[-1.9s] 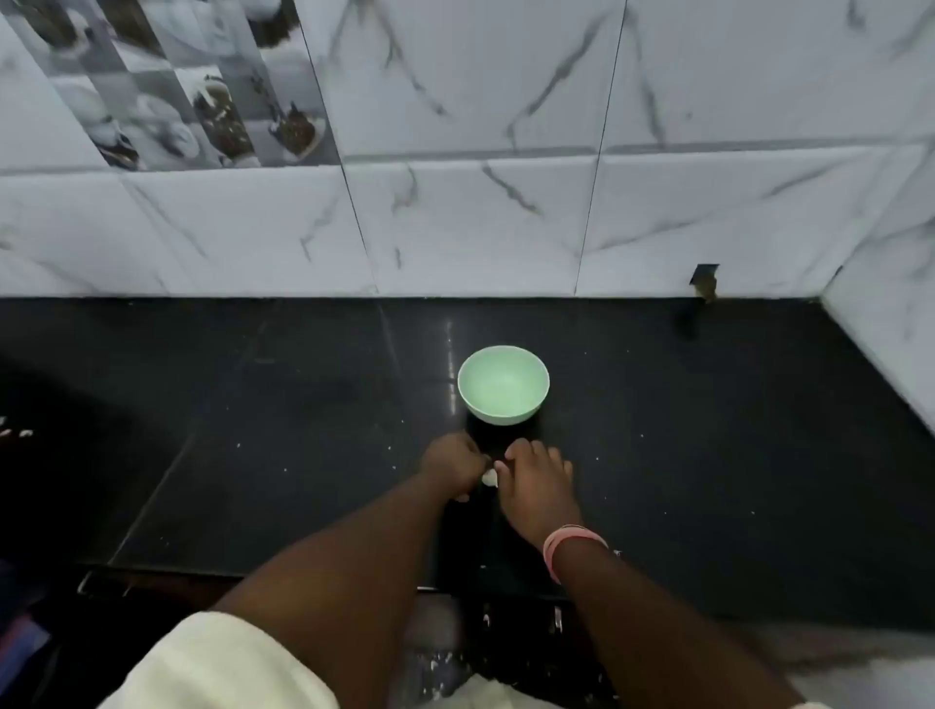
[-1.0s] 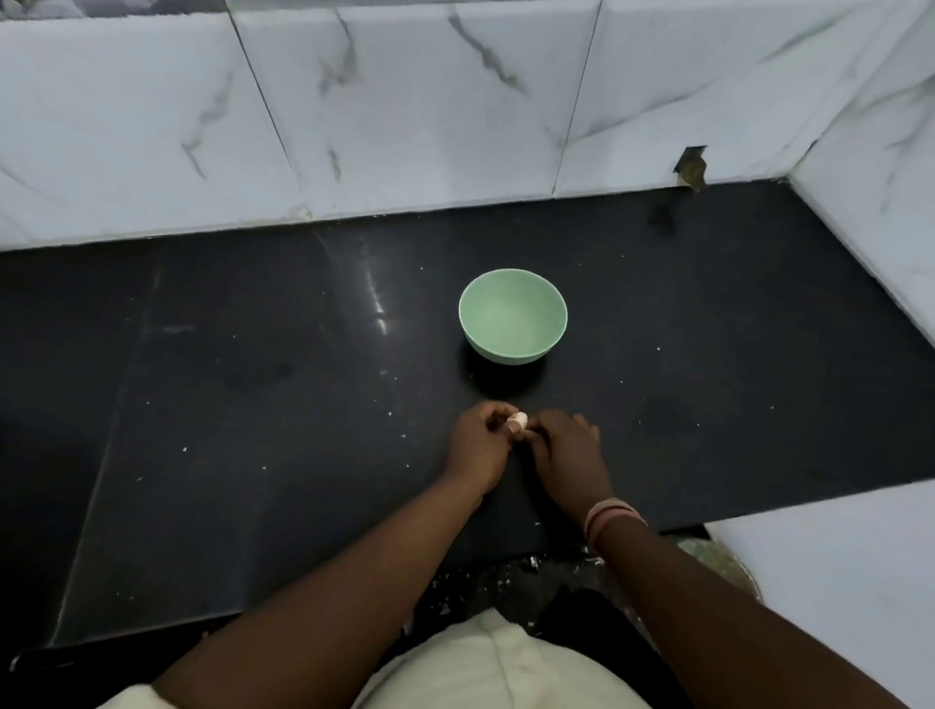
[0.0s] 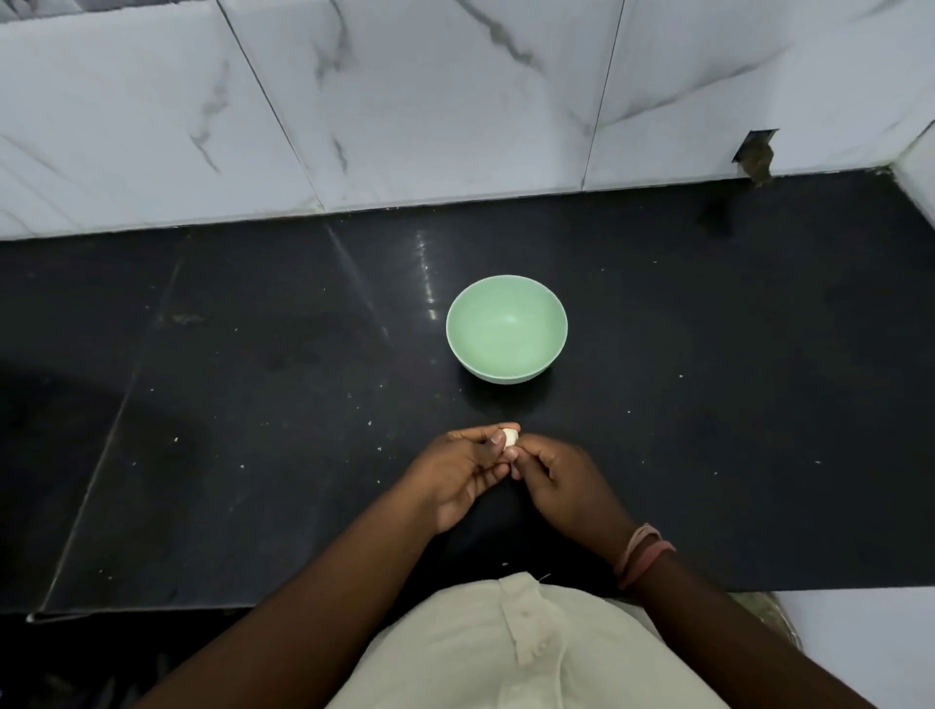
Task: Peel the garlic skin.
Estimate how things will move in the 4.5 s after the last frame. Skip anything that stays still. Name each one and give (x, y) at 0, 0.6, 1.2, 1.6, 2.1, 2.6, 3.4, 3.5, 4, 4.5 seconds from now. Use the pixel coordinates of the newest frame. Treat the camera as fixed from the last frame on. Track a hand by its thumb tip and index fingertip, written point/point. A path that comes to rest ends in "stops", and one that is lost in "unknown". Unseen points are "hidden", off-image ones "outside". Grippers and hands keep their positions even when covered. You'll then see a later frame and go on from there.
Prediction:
small white garlic bulb: (508, 437) (507, 452) (502, 450) (498, 442) (497, 441) (504, 449) (509, 454) (510, 455) (504, 459) (507, 464)
left hand: (506, 442)/(520, 432) (503, 445)/(515, 440) (501, 451)/(511, 434) (504, 450)/(505, 428) (505, 452)/(503, 427) (512, 462)/(511, 436) (503, 452)/(513, 436) (500, 452)/(513, 437) (507, 465)/(512, 443) (503, 460)/(518, 445)
right hand: (513, 451)/(515, 472) (513, 460)/(517, 492) (510, 457)/(514, 452) (511, 448)/(511, 444) (505, 447)/(509, 446) (513, 456)/(516, 455) (532, 458)/(524, 452) (537, 458)/(527, 452) (554, 460)/(550, 452) (510, 463)/(515, 455)

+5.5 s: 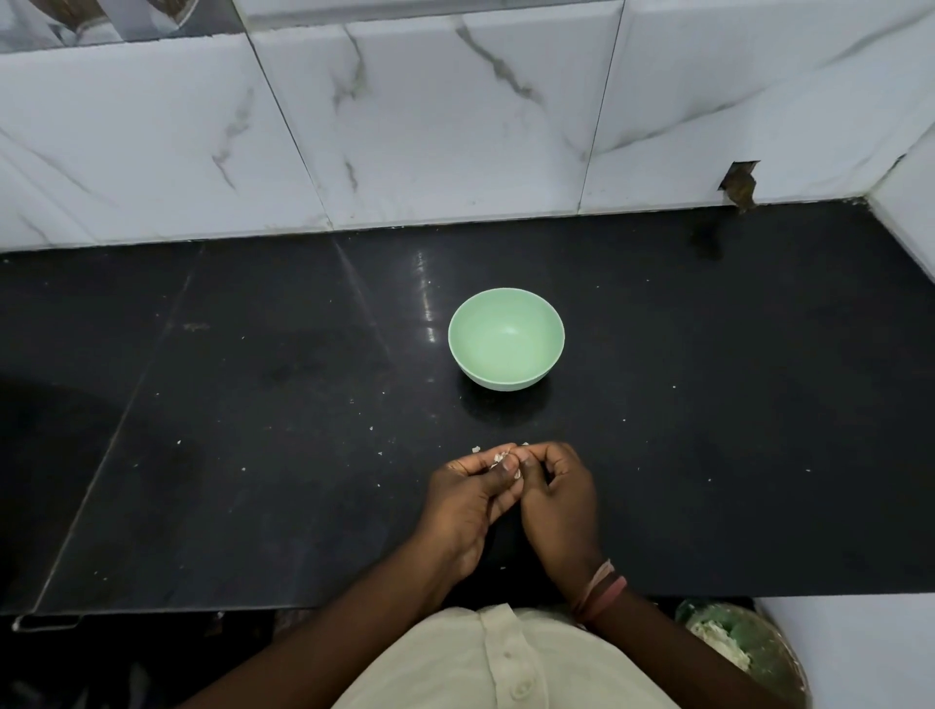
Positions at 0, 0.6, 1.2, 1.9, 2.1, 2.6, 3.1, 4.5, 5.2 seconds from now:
left hand: (516, 466)/(522, 454) (512, 464)/(519, 454) (502, 465)/(514, 454) (515, 472)/(515, 457) (514, 469)/(517, 457) (491, 463)/(501, 456) (500, 467)/(501, 458) (500, 473)/(504, 464) (495, 468)/(504, 456)
right hand: (525, 460)/(515, 463) (525, 453)/(515, 460) (506, 465)/(507, 458) (524, 460)/(511, 460) (523, 454)/(511, 457) (502, 461)/(499, 456) (526, 462)/(523, 449) (522, 462)/(508, 469) (530, 455)/(520, 458)

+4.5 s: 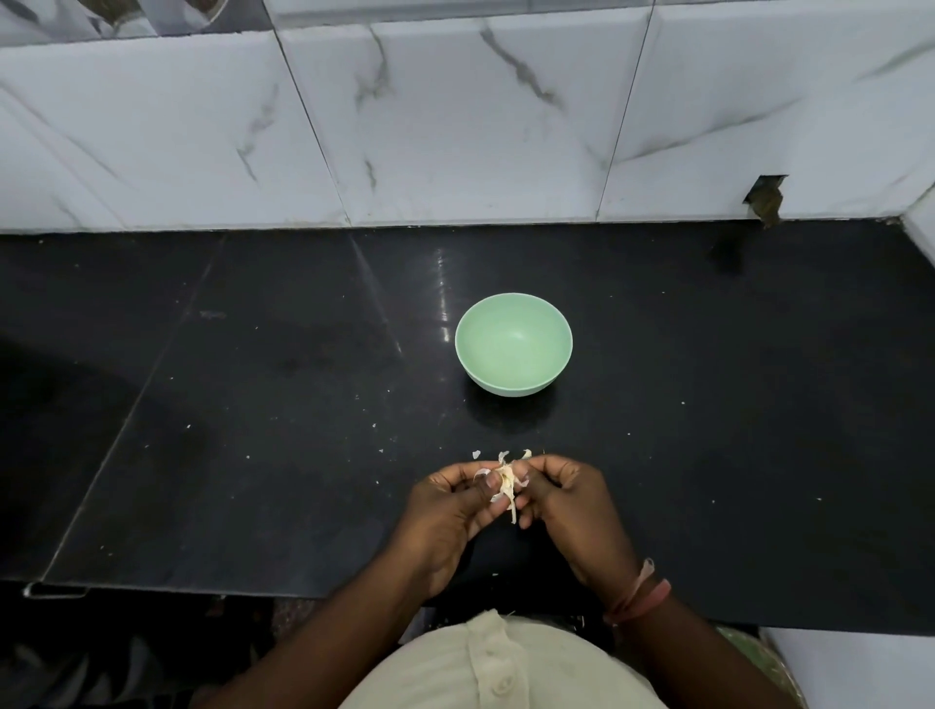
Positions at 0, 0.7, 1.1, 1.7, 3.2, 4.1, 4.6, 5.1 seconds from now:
right hand: (520, 470)/(505, 476) (528, 463)/(518, 466) (542, 472)/(545, 453) (537, 463)/(524, 478) (552, 455)/(545, 487) (506, 477)/(499, 484) (506, 473)/(499, 471) (525, 465)/(523, 446)

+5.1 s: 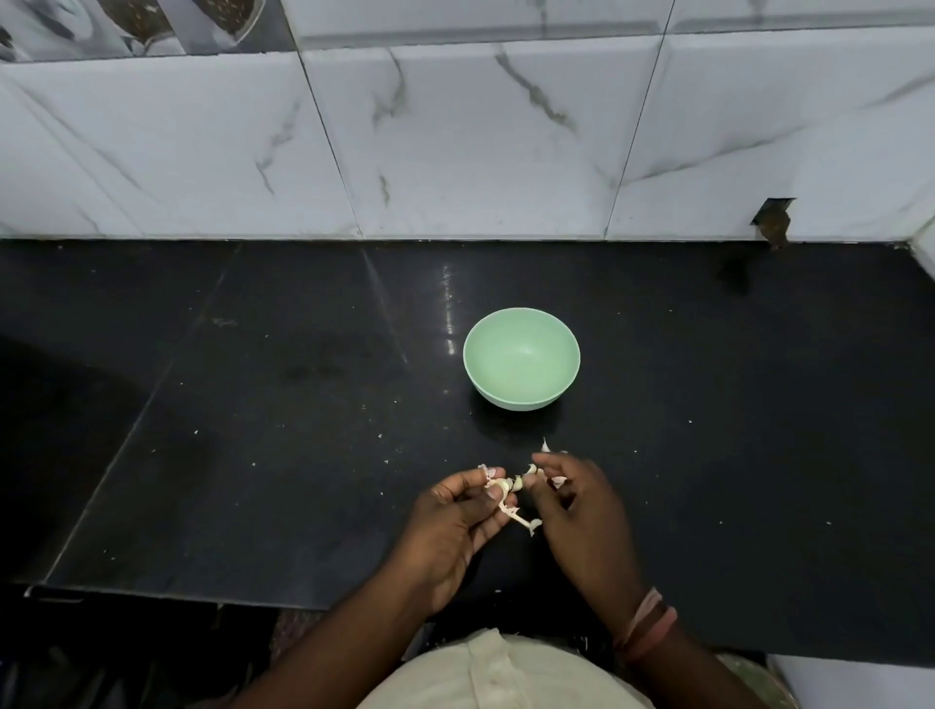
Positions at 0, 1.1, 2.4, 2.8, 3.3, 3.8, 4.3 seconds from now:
left hand: (500, 494)/(506, 476) (488, 494)/(497, 481) (496, 475)/(499, 470) (488, 476)/(496, 496) (484, 481)/(490, 474) (500, 481)/(508, 466) (502, 487)/(497, 472)
right hand: (531, 480)/(530, 460) (566, 479)/(556, 472) (502, 486)/(504, 498) (506, 503)/(509, 529) (503, 494)/(502, 522) (505, 486)/(509, 524) (508, 482)/(506, 473)

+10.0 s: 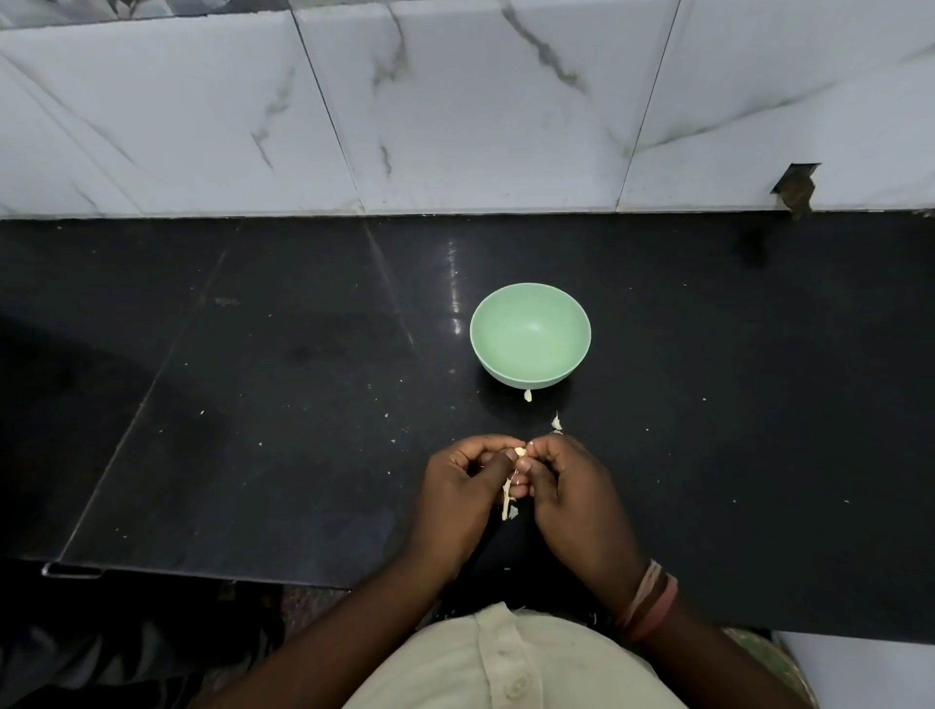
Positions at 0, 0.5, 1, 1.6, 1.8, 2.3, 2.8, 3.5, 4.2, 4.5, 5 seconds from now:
left hand: (509, 455)/(523, 450) (514, 460)/(525, 456) (509, 467)/(518, 468) (516, 455)/(520, 451) (521, 456)/(526, 449) (532, 454)/(534, 444) (515, 457)/(527, 446) (516, 463)/(521, 438) (522, 455)/(525, 456) (519, 460)/(525, 464) (492, 464)/(496, 460)
right hand: (533, 464)/(524, 469) (525, 472)/(528, 480) (527, 473)/(519, 486) (543, 455)/(530, 456) (541, 452)/(528, 463) (538, 447)/(524, 437) (553, 447)/(556, 428) (526, 465)/(517, 455) (529, 457)/(526, 449) (534, 466)/(526, 458) (549, 472)/(547, 464)

